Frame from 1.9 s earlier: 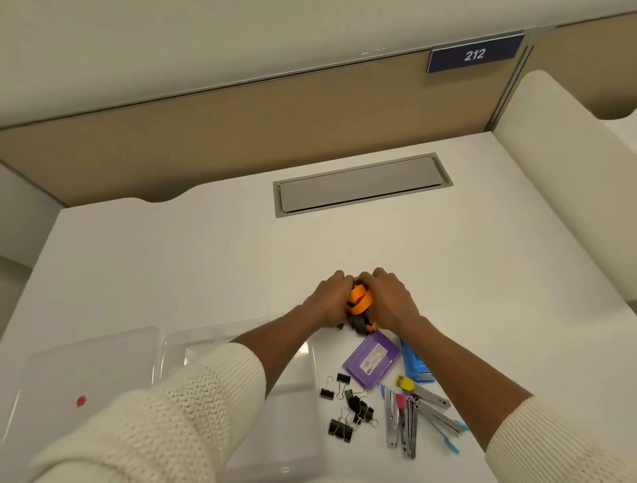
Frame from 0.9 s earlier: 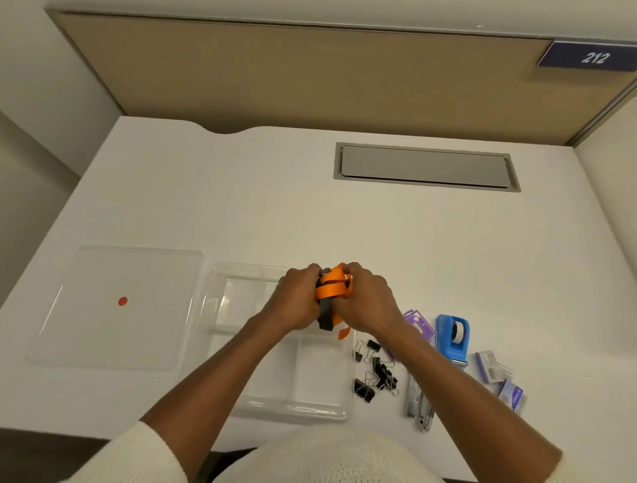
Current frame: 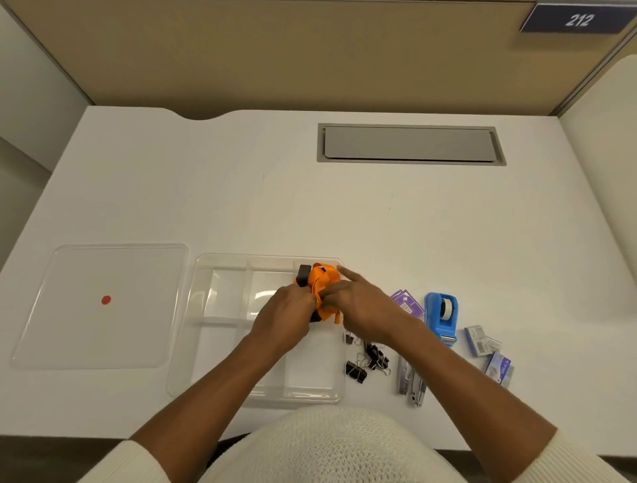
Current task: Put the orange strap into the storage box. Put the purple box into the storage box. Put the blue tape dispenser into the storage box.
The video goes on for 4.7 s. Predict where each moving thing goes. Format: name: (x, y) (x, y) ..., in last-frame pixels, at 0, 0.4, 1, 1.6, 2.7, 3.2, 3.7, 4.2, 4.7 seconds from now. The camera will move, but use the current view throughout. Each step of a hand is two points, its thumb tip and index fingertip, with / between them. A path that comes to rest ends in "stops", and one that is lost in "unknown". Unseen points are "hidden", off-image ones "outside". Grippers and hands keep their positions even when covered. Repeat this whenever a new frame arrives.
flat purple box: (406, 304) (406, 304) (406, 304) (395, 315) (379, 268) (269, 289) (260, 294) (273, 289) (273, 289)
left hand: (310, 305)/(316, 300) (303, 301)/(310, 292) (316, 316)/(309, 325) (311, 307)/(310, 311) (242, 345)/(227, 312) (242, 346)/(224, 307) (253, 355)/(227, 306) (289, 348)/(270, 317) (421, 323)/(459, 291)
right hand: (348, 307)/(322, 306) (350, 322)/(328, 314) (350, 323)/(328, 316) (409, 321)/(404, 286) (384, 282)/(388, 258) (264, 290)/(286, 268) (259, 305)/(278, 278) (380, 333)/(399, 317) (411, 383)/(453, 352)

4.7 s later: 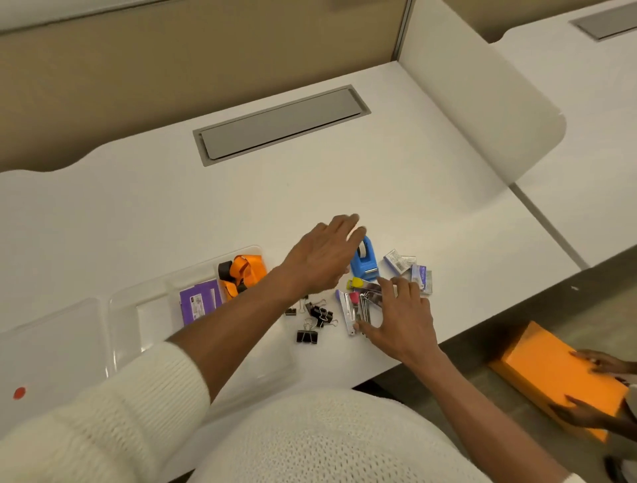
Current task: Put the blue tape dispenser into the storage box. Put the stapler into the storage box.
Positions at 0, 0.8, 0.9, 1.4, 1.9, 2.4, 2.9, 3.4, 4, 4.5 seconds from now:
blue tape dispenser: (364, 259) (367, 270) (367, 269) (359, 240) (237, 262) (137, 318) (160, 308) (162, 307) (158, 318) (158, 318)
bunch of colorful-tipped staplers: (365, 297) (362, 293) (361, 293) (359, 292) (346, 279) (252, 325) (248, 332) (246, 330) (266, 347) (266, 347)
left hand: (340, 266)/(358, 225) (353, 259)/(376, 248) (352, 257)/(374, 248) (344, 244)/(353, 222) (249, 275)/(228, 265) (148, 321)/(124, 338) (163, 309)/(142, 306) (170, 320)/(150, 313) (239, 362)/(217, 338) (252, 416)/(221, 362)
right hand: (354, 321)/(379, 279) (359, 306)/(374, 286) (360, 309)/(375, 288) (371, 306)/(375, 298) (340, 290)/(345, 293) (251, 339)/(266, 338) (246, 345)/(260, 335) (253, 354)/(251, 317) (294, 314)/(297, 304) (338, 329)/(349, 314)

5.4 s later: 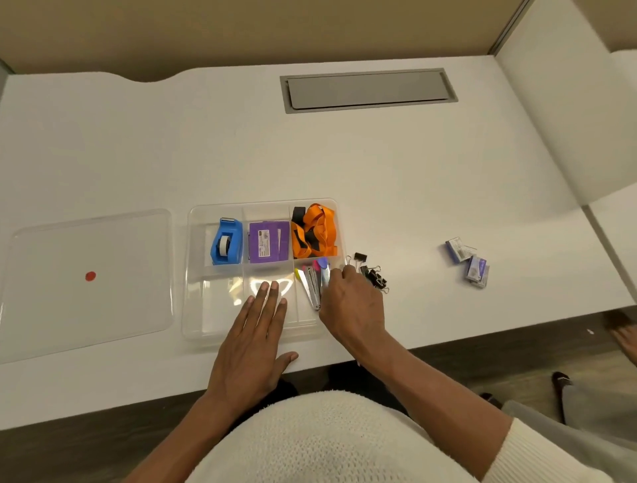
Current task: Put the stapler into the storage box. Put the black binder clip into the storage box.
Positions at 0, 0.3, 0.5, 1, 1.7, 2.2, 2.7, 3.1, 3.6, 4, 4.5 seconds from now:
purple-tipped stapler: (324, 271) (339, 291) stops
bunch of black binder clips: (375, 279) (375, 279) (375, 279) (374, 273) (408, 263) (411, 261) (420, 259) (425, 257) (431, 261) (433, 264) (382, 251)
pair of black binder clips: (356, 259) (356, 259) (356, 259) hidden hidden (370, 274) (371, 273) (374, 269) (376, 274) (377, 278) (300, 273)
left hand: (297, 352)/(279, 297) (304, 333)/(284, 293) (323, 298)/(310, 268) (369, 261)/(372, 238) (356, 262)/(368, 245) (354, 261)/(368, 260) (357, 256)/(371, 254) (371, 249)/(389, 245) (389, 266)/(381, 256) (368, 273)/(372, 263) (314, 277)/(299, 266)
right hand: (319, 296)/(333, 275) (370, 282)/(381, 261) (378, 297)/(392, 263) (363, 283)/(378, 263) (402, 269)/(415, 262) (406, 266)/(414, 259) (413, 263)/(414, 254) (416, 260)/(417, 251) (421, 266)/(423, 254) (421, 265)/(425, 255) (364, 258)/(366, 246)

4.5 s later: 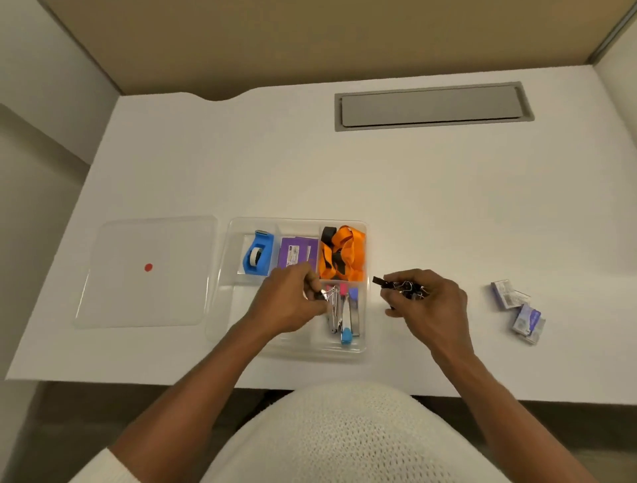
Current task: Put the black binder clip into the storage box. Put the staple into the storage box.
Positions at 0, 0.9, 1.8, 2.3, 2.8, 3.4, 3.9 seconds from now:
bunch of black binder clips: (403, 288) (289, 305) (283, 313) stops
pair of black binder clips: (317, 295) hidden (296, 300) stops
white and purple staple boxes: (508, 295) (508, 295) (508, 295) (508, 295) (508, 306) (438, 287) (374, 270)
purple and white staple boxes: (529, 323) (529, 323) (529, 323) (526, 323) (516, 318) (527, 320) (442, 276)
left hand: (330, 303)/(316, 289) (267, 319)/(260, 296) (236, 296)/(216, 295) (453, 294)/(437, 281) (495, 301)/(526, 291) (504, 296)/(530, 292) (386, 276)/(392, 248)
right hand: (383, 292)/(386, 280) (282, 307)/(282, 289) (343, 301)/(340, 289) (514, 323)/(544, 316) (503, 313)/(543, 311) (535, 317)/(546, 313) (440, 278)/(445, 262)

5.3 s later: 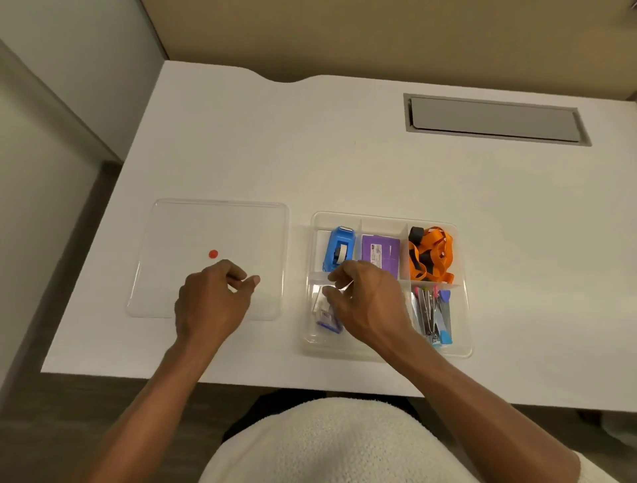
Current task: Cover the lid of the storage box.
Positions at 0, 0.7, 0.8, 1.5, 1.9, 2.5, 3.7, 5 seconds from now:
clear lid with red dot: (213, 254) (217, 254) (217, 254) (233, 234) (342, 237) (377, 275) (381, 279) (385, 277)
left hand: (254, 275)/(240, 278) (187, 260)/(138, 256) (188, 259)/(139, 254) (203, 235)/(151, 243) (310, 245)/(258, 229) (356, 289)/(307, 270) (373, 276)/(335, 217) (360, 328)/(318, 264)
right hand: (323, 284)/(330, 274) (237, 280)/(272, 244) (235, 277)/(272, 242) (277, 238)/(319, 211) (397, 253)/(424, 232) (429, 298)/(455, 270) (402, 276)/(442, 229) (412, 324)/(446, 269)

